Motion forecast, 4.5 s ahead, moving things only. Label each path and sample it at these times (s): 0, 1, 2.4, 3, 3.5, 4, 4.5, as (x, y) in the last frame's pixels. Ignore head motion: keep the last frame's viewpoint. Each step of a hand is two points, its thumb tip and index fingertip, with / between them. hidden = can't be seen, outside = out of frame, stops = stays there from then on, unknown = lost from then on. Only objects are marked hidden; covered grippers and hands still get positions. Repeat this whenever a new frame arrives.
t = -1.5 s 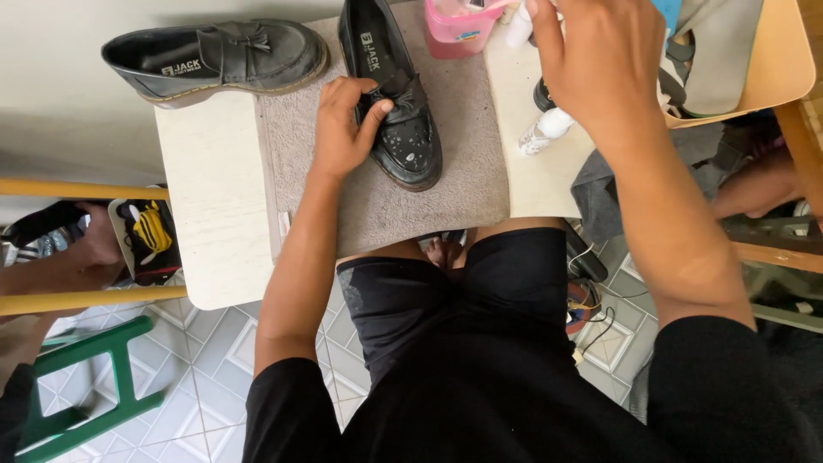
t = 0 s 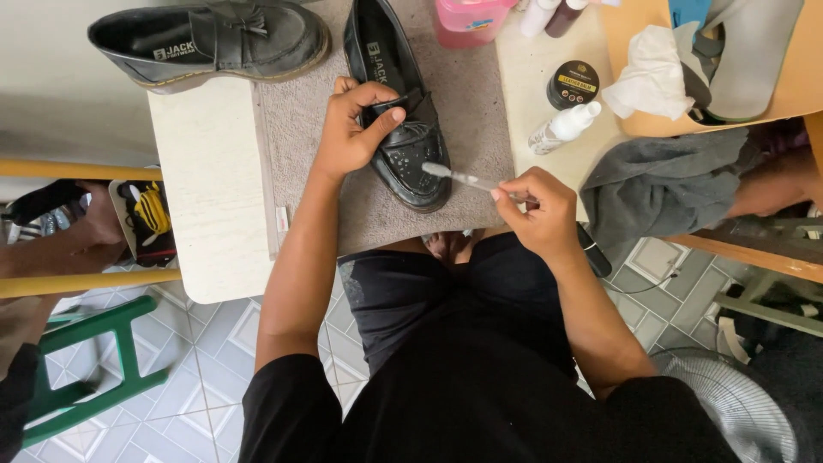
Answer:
clear-handled toothbrush: (476, 181) (467, 166) (440, 174) (439, 171) (454, 154) (461, 146) (456, 147)
right hand: (495, 193)/(501, 195) (485, 187)/(490, 185) (463, 189)/(464, 192) (455, 189)/(457, 189) (471, 172)/(467, 173) (486, 153)/(479, 149) (482, 153)/(474, 150)

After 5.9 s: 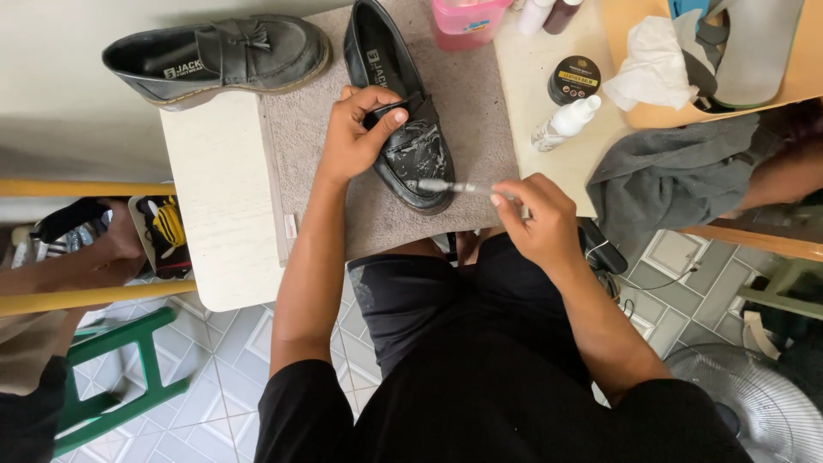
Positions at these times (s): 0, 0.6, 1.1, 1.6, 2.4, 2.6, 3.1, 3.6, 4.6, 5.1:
clear-handled toothbrush: (468, 189) (465, 192) (471, 171) (472, 176) (455, 161) (450, 162) (434, 173) (456, 183) (454, 180) (442, 170)
right hand: (497, 191)/(493, 183) (496, 191)/(494, 184) (495, 186)/(493, 176) (497, 184)/(495, 177) (479, 177)/(471, 168) (473, 177)/(465, 169) (463, 178)/(455, 173) (488, 182)/(487, 178) (479, 182)/(474, 174) (468, 178)/(459, 170)

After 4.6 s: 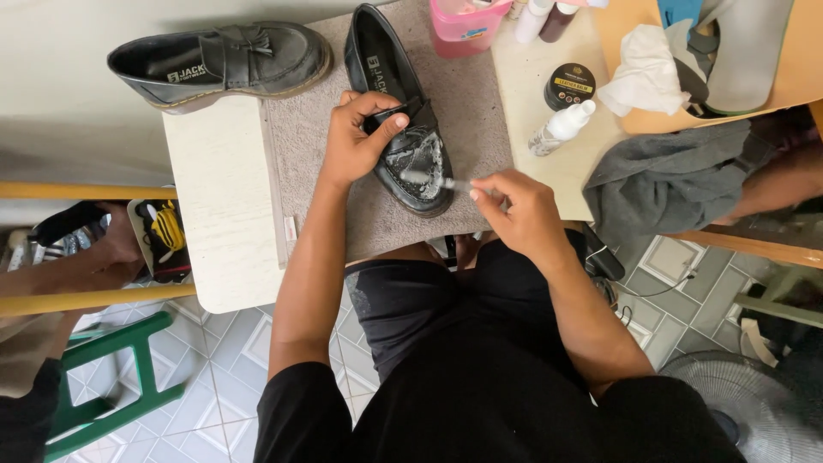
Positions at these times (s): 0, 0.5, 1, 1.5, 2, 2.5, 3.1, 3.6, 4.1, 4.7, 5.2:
clear-handled toothbrush: (454, 184) (442, 174) (441, 185) (469, 187) (465, 181) (451, 179) (437, 168) (438, 166) (430, 161) (475, 147) (467, 177)
right hand: (479, 186)/(474, 178) (468, 182)/(459, 174) (469, 186)/(462, 178) (492, 198)/(485, 191) (488, 188)/(483, 180) (478, 184)/(469, 176) (459, 179)/(451, 171) (466, 168)/(459, 164) (457, 165)/(448, 162) (491, 163)/(488, 157) (491, 184)/(486, 176)

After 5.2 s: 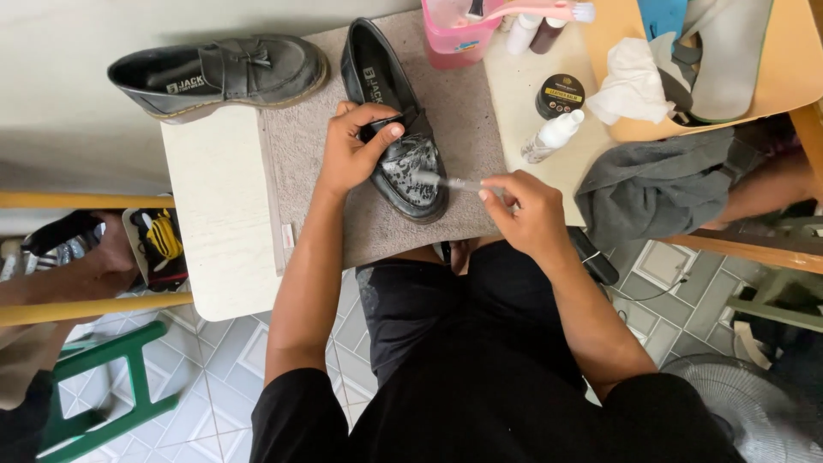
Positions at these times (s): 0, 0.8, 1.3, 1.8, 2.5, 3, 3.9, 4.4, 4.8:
clear-handled toothbrush: (463, 184) (468, 203) (468, 189) (454, 201) (465, 191) (458, 179) (429, 181) (453, 191) (452, 199)
right hand: (486, 190)/(481, 183) (490, 206)/(483, 199) (490, 199)/(482, 193) (484, 195)/(476, 193) (491, 192)/(482, 187) (484, 190)/(476, 184) (455, 183)/(448, 179) (477, 196)/(472, 188) (479, 197)/(475, 190)

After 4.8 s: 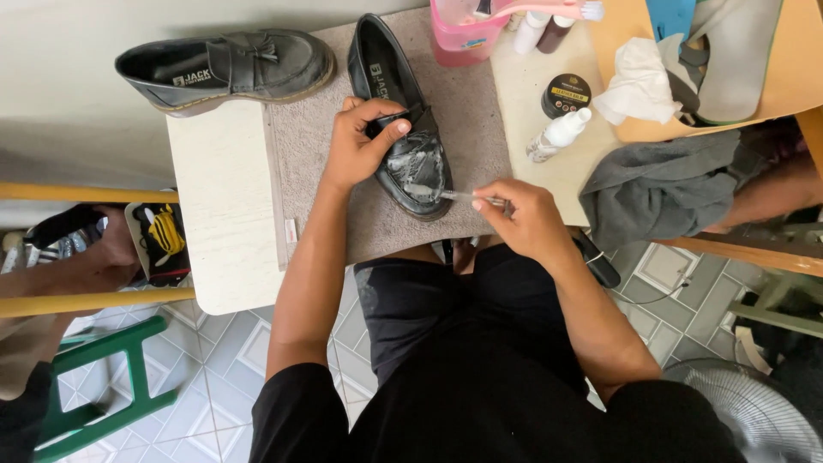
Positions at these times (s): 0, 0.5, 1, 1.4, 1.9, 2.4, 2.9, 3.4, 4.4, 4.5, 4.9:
black leather tassel loafer: (400, 120) (400, 118) (399, 124) (441, 204) (492, 265) (545, 319) (512, 237) (419, 133) (413, 120) stops
clear-handled toothbrush: (457, 195) (467, 169) (474, 178) (570, 254) hidden hidden hidden (494, 223) (458, 183) (456, 195) (460, 179)
left hand: (410, 122)/(407, 112) (412, 125)/(405, 112) (420, 135)/(410, 123) (415, 260)/(431, 258) (431, 368)/(441, 377) (428, 358)/(446, 361) (425, 366)/(451, 371) (414, 144)/(423, 146) (391, 122)/(398, 101) (400, 129)/(404, 104) (403, 127)/(396, 127)
right hand: (484, 194)/(480, 187) (488, 185)/(484, 177) (492, 192)/(490, 182) (568, 249)/(564, 239) (596, 261)/(590, 253) (576, 259)/(573, 249) (575, 251)/(574, 240) (529, 225)/(528, 216) (484, 197)/(483, 192) (481, 199)/(480, 193) (482, 194)/(481, 186)

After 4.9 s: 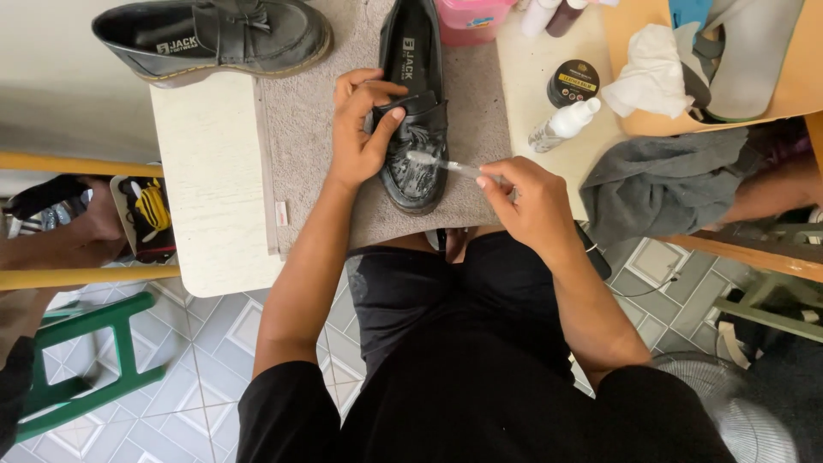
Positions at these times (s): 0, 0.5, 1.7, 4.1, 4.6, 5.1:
black leather tassel loafer: (411, 105) (396, 90) stops
left hand: (402, 109)/(394, 109) (386, 95)/(385, 95) (392, 110)/(382, 99) (359, 100)/(357, 73) (362, 86)/(369, 68) (372, 96)/(374, 73)

